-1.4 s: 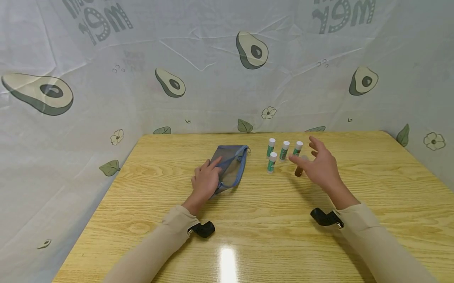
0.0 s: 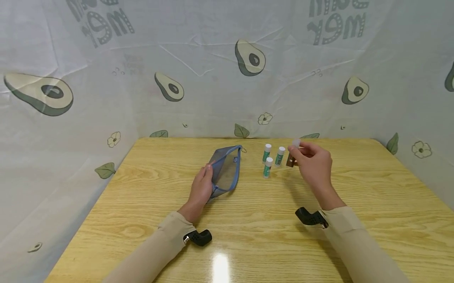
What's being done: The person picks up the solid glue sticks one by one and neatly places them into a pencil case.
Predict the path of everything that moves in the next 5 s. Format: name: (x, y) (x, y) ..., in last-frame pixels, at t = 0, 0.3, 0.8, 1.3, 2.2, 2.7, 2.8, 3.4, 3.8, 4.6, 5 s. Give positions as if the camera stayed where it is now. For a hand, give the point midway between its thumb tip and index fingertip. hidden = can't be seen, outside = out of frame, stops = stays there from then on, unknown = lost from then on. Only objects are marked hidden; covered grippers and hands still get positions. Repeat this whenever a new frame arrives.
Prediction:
brown glue stick with pale cap: (292, 155) (278, 147) (249, 139) (239, 145) (228, 171) (220, 172) stops
right hand: (297, 144) (284, 133) (259, 125) (247, 136) (237, 160) (235, 161) (235, 161) (234, 148) (245, 140) (290, 128) (284, 136)

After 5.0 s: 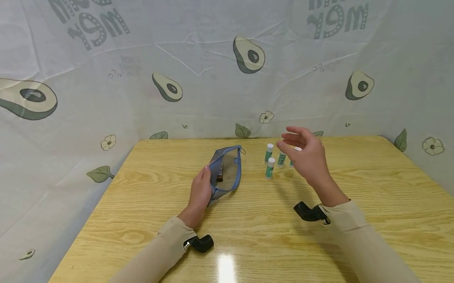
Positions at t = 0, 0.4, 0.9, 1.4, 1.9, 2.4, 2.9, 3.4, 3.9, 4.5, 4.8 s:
green glue stick with white cap: (270, 168) (270, 168) (269, 169) (270, 168) (268, 164) (271, 157) (267, 156) (261, 149) (242, 141) (238, 148) (237, 153)
right hand: (285, 135) (276, 150) (274, 160) (273, 163) (272, 160) (276, 152) (272, 148) (265, 141) (247, 134) (242, 140) (242, 144)

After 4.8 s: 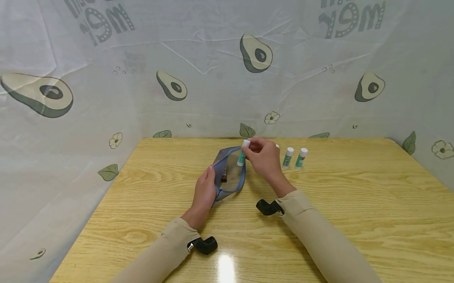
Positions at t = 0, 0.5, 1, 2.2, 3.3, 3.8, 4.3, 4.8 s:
green glue stick with white cap: (243, 153) (239, 161) (237, 168) (229, 172) stops
right hand: (248, 144) (245, 154) (244, 158) (246, 152) (245, 150) (244, 149) (253, 139) (290, 133)

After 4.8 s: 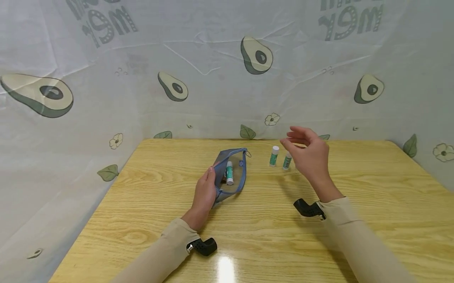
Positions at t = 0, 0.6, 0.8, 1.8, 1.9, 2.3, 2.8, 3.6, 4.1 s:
green glue stick with white cap: (301, 160) (301, 160) (301, 160) (301, 160) (301, 160) (301, 160) (301, 160) (304, 155) (305, 149)
right hand: (290, 134) (326, 133) (326, 134) (312, 146) (311, 146) (308, 151) (306, 155) (309, 149) (311, 142)

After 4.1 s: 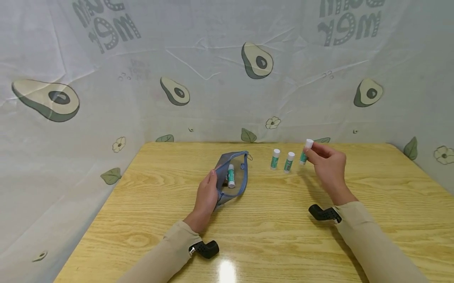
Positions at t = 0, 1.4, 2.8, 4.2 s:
green glue stick with white cap: (306, 152) (298, 131) (259, 151) (245, 159)
right hand: (311, 145) (304, 123) (264, 144) (251, 154)

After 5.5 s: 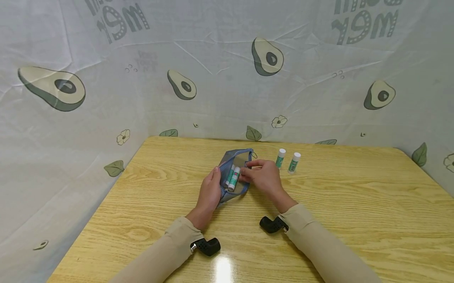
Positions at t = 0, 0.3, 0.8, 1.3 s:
right hand: (247, 167) (248, 165) (252, 162) (267, 144)

